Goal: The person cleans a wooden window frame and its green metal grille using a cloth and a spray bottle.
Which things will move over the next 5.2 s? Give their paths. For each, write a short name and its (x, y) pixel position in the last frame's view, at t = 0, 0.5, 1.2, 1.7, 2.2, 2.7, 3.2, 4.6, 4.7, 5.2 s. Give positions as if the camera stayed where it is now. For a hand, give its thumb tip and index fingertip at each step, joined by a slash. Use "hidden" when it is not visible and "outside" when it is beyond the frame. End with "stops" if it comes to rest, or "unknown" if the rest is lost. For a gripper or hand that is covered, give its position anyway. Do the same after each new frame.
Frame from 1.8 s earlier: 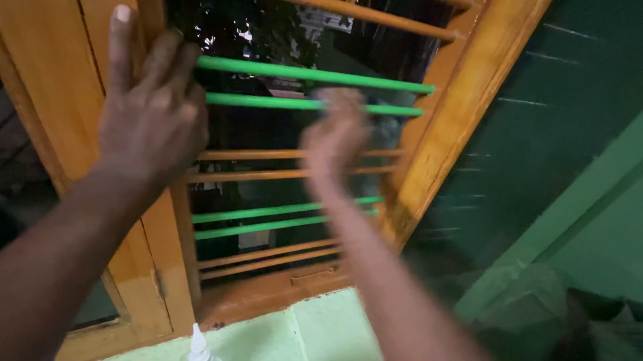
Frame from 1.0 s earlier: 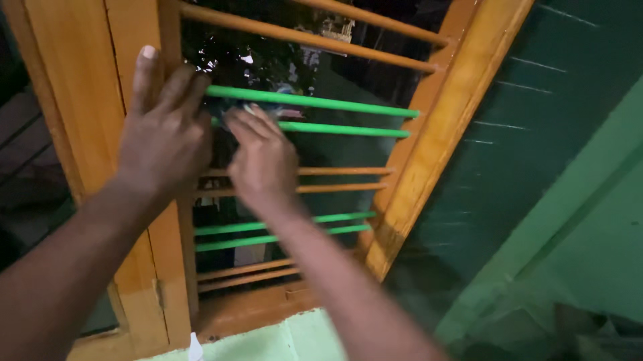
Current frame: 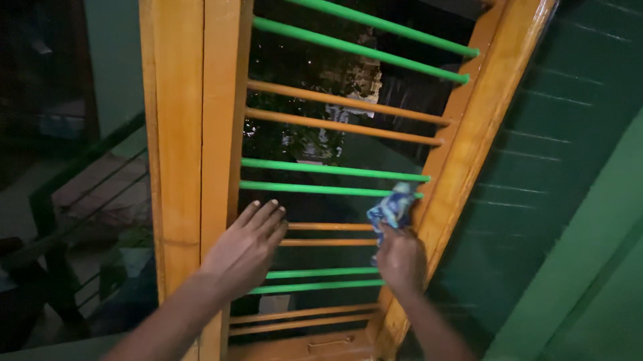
blue patterned cloth: (392, 213) (383, 219) (295, 232) (346, 230) (334, 252) (346, 239) (401, 220) (312, 217) (300, 218) (308, 214)
left hand: (268, 248)/(285, 218) (267, 255)/(274, 237) (283, 250)/(279, 223) (304, 258)/(288, 220) (318, 248)/(343, 218) (340, 245)/(339, 216) (263, 240)/(278, 210) (263, 236)/(257, 219) (261, 238)/(259, 215) (264, 235)/(255, 211)
right hand: (386, 238)/(378, 225) (382, 224)/(390, 216) (303, 229)/(307, 234) (353, 235)/(355, 220) (350, 221)/(334, 220) (366, 202)/(343, 206) (379, 208)/(393, 204) (318, 209)/(319, 216) (274, 214)/(279, 222) (315, 212)/(318, 213)

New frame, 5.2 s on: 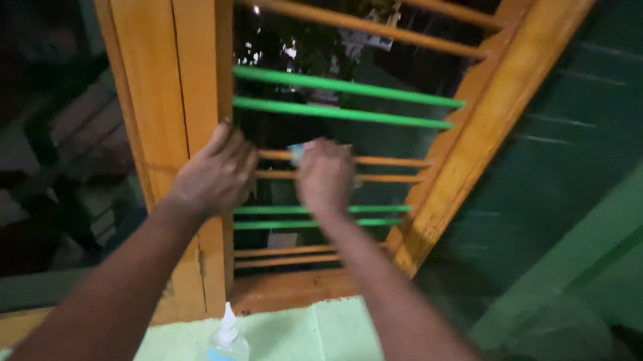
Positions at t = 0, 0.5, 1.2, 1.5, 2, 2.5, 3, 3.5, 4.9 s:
blue patterned cloth: (303, 155) (364, 160) (291, 189) (348, 175) (387, 178) (324, 190) (396, 183) (348, 190) (315, 189)
left hand: (253, 178)/(242, 152) (263, 170)/(244, 165) (272, 117)/(260, 125) (270, 118)/(259, 133) (281, 215)/(289, 187) (282, 193)/(277, 174) (282, 201)/(278, 178) (279, 192)/(274, 187) (267, 213)/(267, 174)
right hand: (311, 153)/(315, 155) (359, 151)/(361, 151) (254, 168)/(266, 157) (359, 158)/(360, 158) (386, 183)/(385, 181) (294, 195)/(290, 183) (386, 179)/(385, 172) (364, 183)/(360, 184) (289, 190)/(288, 177)

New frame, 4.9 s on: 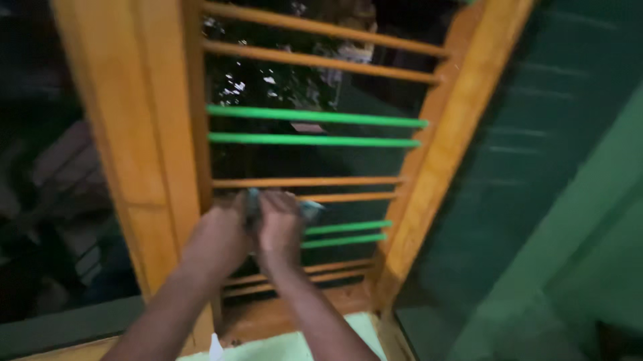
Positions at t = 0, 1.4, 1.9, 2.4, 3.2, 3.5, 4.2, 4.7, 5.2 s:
blue patterned cloth: (291, 205) (365, 203) (259, 227) (283, 216) (272, 210) (342, 205) (338, 220) (280, 236) (241, 253)
left hand: (244, 231)/(244, 193) (241, 247)/(253, 214) (241, 262)/(243, 255) (229, 243)/(257, 215) (240, 246)/(238, 247) (240, 243)/(236, 239) (264, 217)/(244, 223) (261, 205)/(242, 210) (254, 217)/(239, 216)
right hand: (266, 207)/(264, 194) (362, 204)/(378, 192) (271, 224)/(272, 221) (281, 212)/(288, 214) (285, 218)/(281, 209) (349, 207)/(354, 201) (348, 210)/(352, 206) (311, 229)/(308, 222) (251, 241)/(245, 232)

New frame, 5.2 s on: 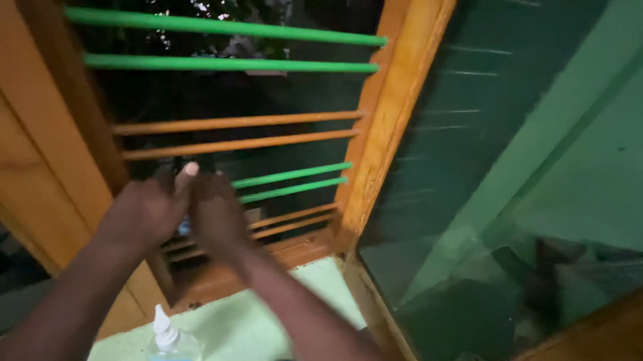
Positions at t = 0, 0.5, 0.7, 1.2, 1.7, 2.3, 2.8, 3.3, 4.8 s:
blue patterned cloth: (187, 223) (248, 205) (210, 224) (314, 195) (224, 219) (212, 221) (214, 206) (313, 188) (226, 195)
left hand: (197, 181)/(182, 180) (204, 175)/(188, 203) (205, 185)/(190, 190) (224, 212)/(222, 204) (207, 241)/(206, 206) (208, 230)/(205, 219) (200, 243)/(201, 223) (202, 235)/(195, 211) (202, 230)/(193, 219)
right hand: (197, 208)/(189, 199) (239, 188)/(234, 186) (238, 204)/(235, 198) (330, 194)/(334, 178) (234, 220)/(231, 207) (229, 229)/(225, 210) (214, 213)/(219, 201) (309, 185)/(311, 183) (234, 214)/(237, 195)

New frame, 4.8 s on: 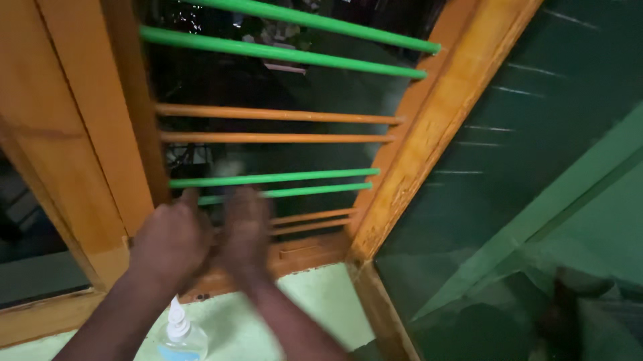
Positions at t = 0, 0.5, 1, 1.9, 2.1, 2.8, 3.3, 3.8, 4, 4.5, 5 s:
blue patterned cloth: (231, 191) (328, 203) (278, 214) (252, 250) (316, 224) (315, 215) (301, 237) (226, 265) (324, 226) (237, 256) (244, 223)
left hand: (202, 224)/(194, 212) (199, 228)/(201, 209) (217, 254)/(218, 228) (220, 256)/(219, 243) (232, 244)/(216, 240) (220, 259)/(220, 244) (212, 253)/(213, 241) (200, 259)/(209, 238) (217, 247)/(220, 227) (216, 249)/(211, 239) (228, 225)/(217, 240)
right hand: (237, 211)/(243, 191) (335, 209)/(337, 191) (284, 227)/(282, 220) (275, 236)/(267, 224) (318, 223)/(313, 222) (304, 221)/(305, 221) (322, 233)/(324, 223) (242, 247)/(235, 235) (328, 218)/(328, 215) (261, 236)/(249, 222) (225, 236)/(230, 223)

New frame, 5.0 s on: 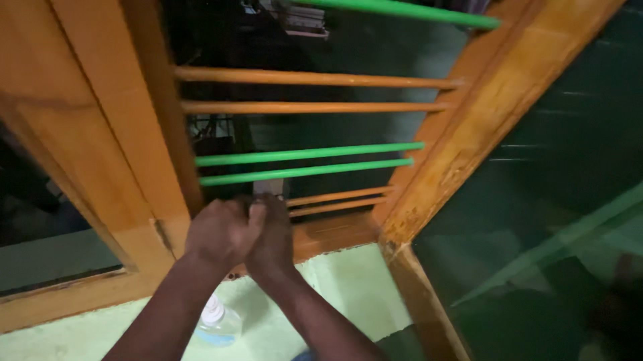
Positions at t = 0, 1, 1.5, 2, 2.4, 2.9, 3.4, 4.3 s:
blue patterned cloth: (276, 200) (360, 212) (383, 199) (378, 205) (376, 204) (360, 193) (329, 197) (245, 237)
left hand: (259, 202)/(247, 217) (258, 208)/(243, 219) (256, 232)/(242, 224) (250, 222)/(236, 211) (257, 231)/(245, 221) (258, 229)/(245, 212) (248, 238)/(245, 212) (207, 253)/(206, 239)
right hand: (256, 214)/(261, 199) (372, 208)/(374, 208) (405, 170)/(399, 167) (367, 198)/(368, 186) (376, 212)/(376, 190) (371, 194)/(368, 177) (349, 205)/(340, 190) (257, 228)/(249, 206)

